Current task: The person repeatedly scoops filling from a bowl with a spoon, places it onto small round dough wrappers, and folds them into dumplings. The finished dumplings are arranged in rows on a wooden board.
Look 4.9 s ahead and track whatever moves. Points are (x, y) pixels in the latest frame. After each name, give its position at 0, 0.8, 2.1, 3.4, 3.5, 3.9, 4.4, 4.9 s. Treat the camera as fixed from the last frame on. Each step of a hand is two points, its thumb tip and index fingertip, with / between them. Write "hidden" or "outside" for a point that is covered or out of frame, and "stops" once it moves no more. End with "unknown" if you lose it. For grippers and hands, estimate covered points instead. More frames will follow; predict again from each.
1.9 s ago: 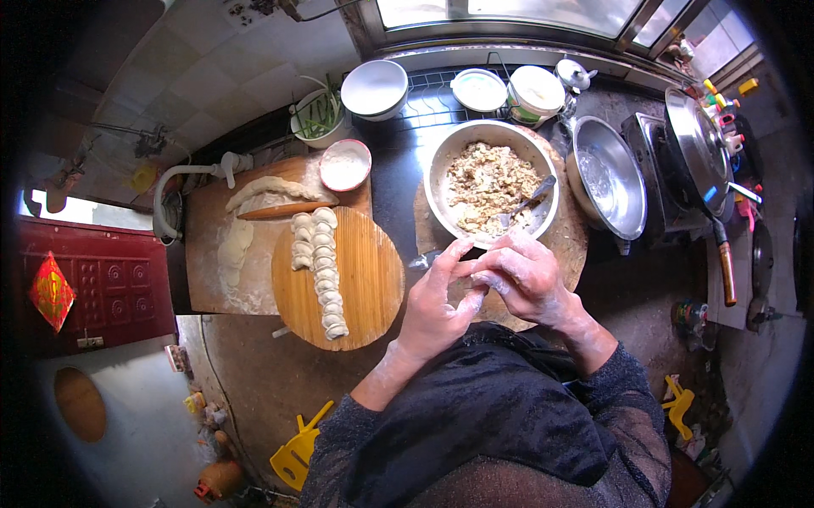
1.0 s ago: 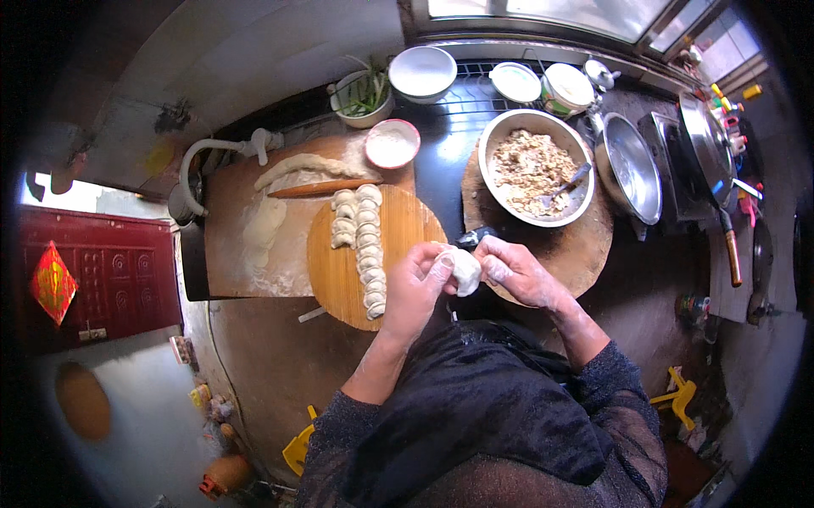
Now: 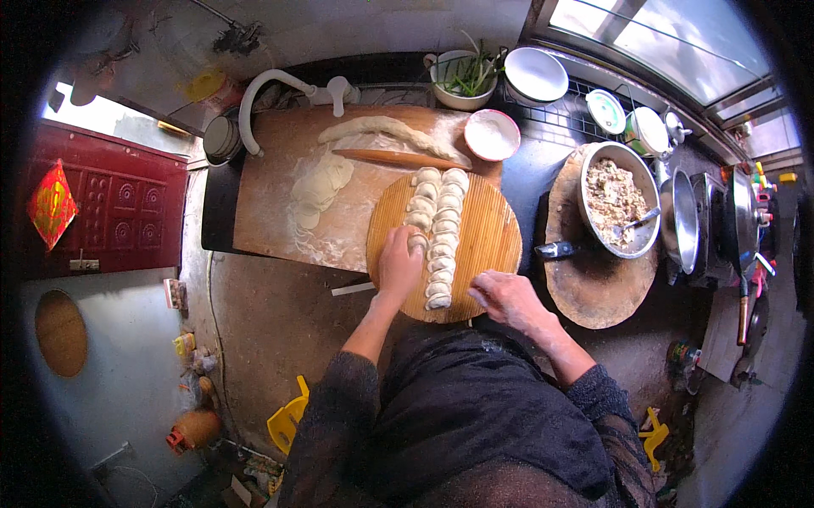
metal spoon: (636, 224) (636, 224) (635, 223) (655, 228) (659, 223) (671, 225) (667, 221) (673, 233)
dumpling wrapper / dumpling: hidden (307, 205) (453, 189) (581, 225) (590, 216) (596, 214) stops
left hand: (416, 249)/(414, 232) (316, 213)/(301, 198) (457, 193)/(465, 184) (573, 211)/(577, 206) (586, 204)/(589, 198) (599, 207)/(596, 196) (596, 199)/(601, 191) (606, 213)/(599, 196)
right hand: (474, 293)/(479, 288) (507, 293)/(512, 290) (645, 224)/(649, 219) (668, 234)/(655, 230) (662, 239)/(652, 233) (656, 254)/(653, 244) (664, 245)/(652, 234) (668, 258)/(657, 248)

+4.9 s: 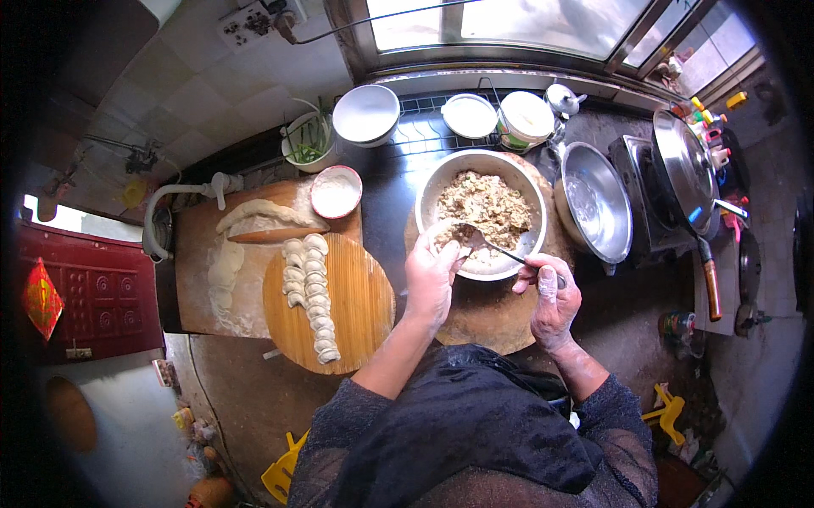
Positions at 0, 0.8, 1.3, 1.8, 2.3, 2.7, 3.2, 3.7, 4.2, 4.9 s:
metal spoon: (499, 250) (511, 249) (508, 256) (522, 245) stops
dumpling wrapper / dumpling: (450, 237) (441, 253) (445, 260) (451, 282) (454, 289) (455, 294) (455, 297) (454, 300) (452, 306) (450, 310)
left hand: (454, 239)/(448, 220) (433, 249)/(442, 232) (430, 257)/(448, 243) (443, 270)/(455, 260) (461, 302)/(454, 270) (458, 305)/(451, 275) (460, 307)/(452, 284) (460, 310)/(447, 280) (465, 316)/(440, 264) (460, 315)/(442, 264)
right hand: (543, 269)/(527, 260) (533, 251)/(525, 251) (538, 263)/(540, 260) (467, 294)/(470, 281) (473, 299)/(477, 268) (477, 290)/(474, 281) (472, 294)/(471, 279) (475, 298)/(473, 286) (471, 302)/(474, 291) (461, 311)/(464, 298)

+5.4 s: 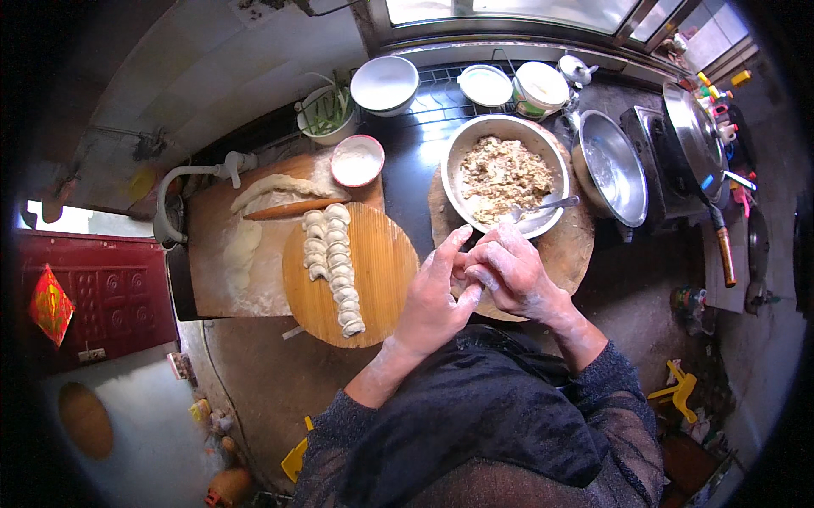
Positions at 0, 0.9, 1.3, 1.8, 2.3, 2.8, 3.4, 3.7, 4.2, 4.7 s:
metal spoon: (544, 207) (544, 207) (544, 207) (544, 207) (544, 207) (544, 207) (544, 207) (544, 207) (544, 207) (526, 207)
dumpling wrapper / dumpling: (460, 273) (358, 284) (340, 306) (323, 283) stops
dumpling wrapper / dumpling: hidden hidden (239, 278) (239, 278) (244, 278) (248, 254) (303, 172) (243, 265) (253, 289) (296, 241)
left hand: (477, 283)/(464, 230) (374, 289)/(372, 266) (357, 309)/(353, 291) (335, 288)/(326, 275) (241, 283)/(237, 278) (261, 250)/(261, 247) (329, 164)/(325, 163) (254, 259)/(246, 254) (251, 282)/(245, 281) (285, 244)/(288, 228)
right hand: (472, 270)/(472, 262) (397, 287)/(410, 287) (367, 325)/(372, 318) (385, 319)/(391, 315) (398, 313)/(409, 311) (398, 320)/(408, 318) (420, 317)/(426, 314) (469, 280)/(473, 287) (527, 247)/(524, 257) (538, 198)/(536, 200)

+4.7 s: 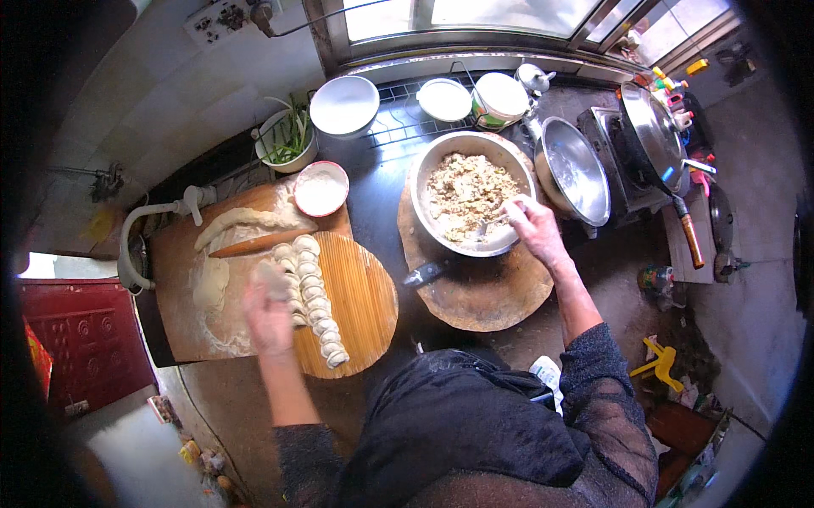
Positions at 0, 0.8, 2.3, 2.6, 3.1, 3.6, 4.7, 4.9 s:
metal spoon: (496, 220) (481, 243) (501, 237) (486, 228) (493, 241) (465, 221) (508, 225) (514, 211)
dumpling wrapper / dumpling: (270, 279) (421, 261) (434, 258) (454, 231) (439, 228) (422, 247) (450, 237) (450, 239)
left hand: (257, 283)/(257, 266) (396, 256)/(408, 240) (413, 256)/(420, 240) (444, 230)/(437, 210) (442, 233)/(428, 214) (405, 241)/(408, 229) (435, 228)/(434, 215) (442, 231)/(438, 218)
right hand: (506, 210)/(504, 211) (490, 256)/(484, 250) (538, 227)/(521, 233) (519, 251)/(507, 243) (516, 279)/(509, 268) (477, 233)/(469, 226) (540, 244)/(528, 240) (538, 232)/(527, 226)

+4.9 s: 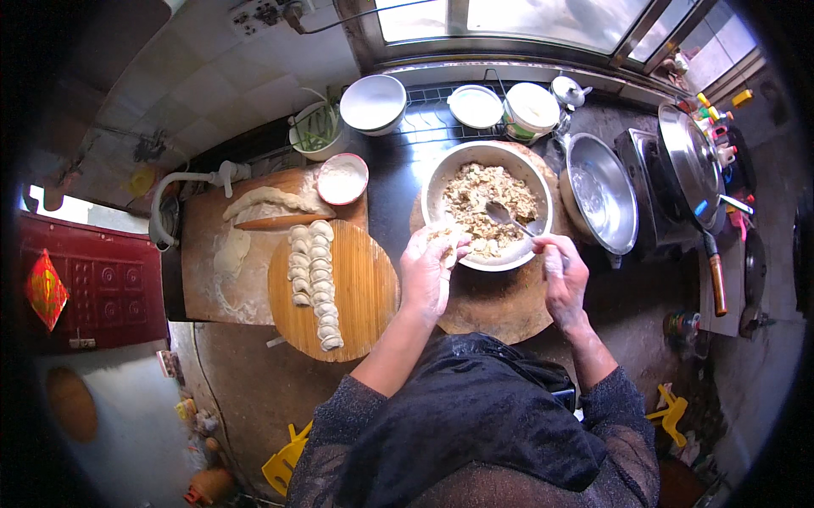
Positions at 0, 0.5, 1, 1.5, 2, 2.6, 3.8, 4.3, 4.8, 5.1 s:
metal spoon: (515, 222) (508, 243) (528, 246) stops
dumpling wrapper / dumpling: (445, 241) (460, 250) (455, 256) (461, 258) (463, 265) (455, 276) (455, 287) stops
left hand: (446, 234)/(446, 221) (446, 240)/(454, 225) (434, 239)/(455, 228) (451, 244)/(467, 232) (469, 274)/(471, 243) (461, 289)/(446, 263) (462, 301)/(452, 275) (464, 304)/(449, 277) (471, 307)/(447, 261) (469, 302)/(445, 254)
right hand: (545, 250)/(535, 242) (515, 255)/(515, 242) (481, 262)/(474, 246) (481, 272)/(478, 257) (479, 266)/(489, 260) (472, 290)/(476, 262) (479, 284)/(477, 268) (479, 287)/(478, 277) (477, 288)/(480, 278) (472, 289)/(477, 278)

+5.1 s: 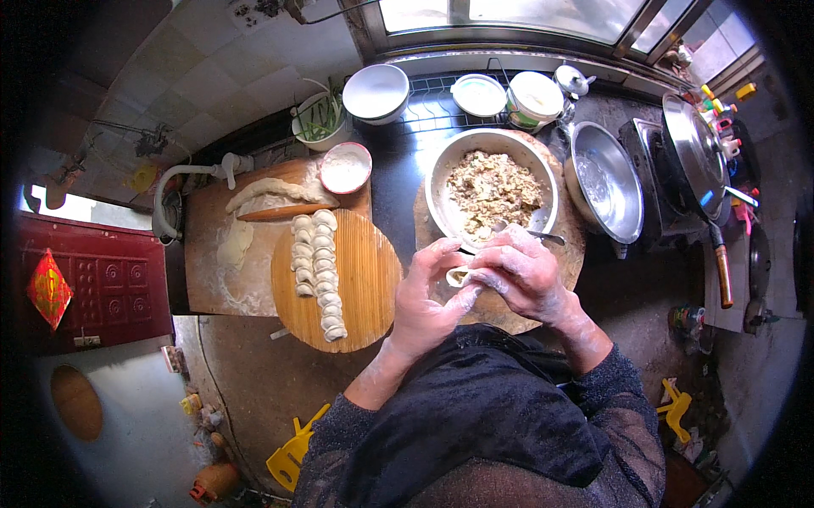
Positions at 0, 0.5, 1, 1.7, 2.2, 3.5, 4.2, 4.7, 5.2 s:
metal spoon: (537, 234) (537, 234) (537, 234) (537, 234) (537, 234) (537, 234) (552, 225) (526, 236) (477, 195)
dumpling wrapper / dumpling: (459, 276) (463, 273) (461, 272) (460, 276) (452, 288) (316, 310) hidden hidden hidden
round dough wrapper: hidden hidden hidden hidden hidden (228, 260) (235, 257) (226, 258) (326, 239)
left hand: (474, 289)/(449, 240) (476, 287)/(454, 236) (475, 287)/(460, 237) (457, 270)/(457, 249) (439, 273)/(447, 269) (320, 310)/(311, 297) (245, 251)/(239, 243) (237, 259)/(232, 249) (321, 237)/(335, 226)
right hand: (477, 275)/(482, 264) (476, 280)/(477, 262) (472, 278)/(469, 265) (479, 273)/(475, 275) (469, 284)/(467, 286) (418, 288)/(429, 292) (580, 230)/(588, 216) (532, 240)/(528, 228) (498, 220)/(491, 208)

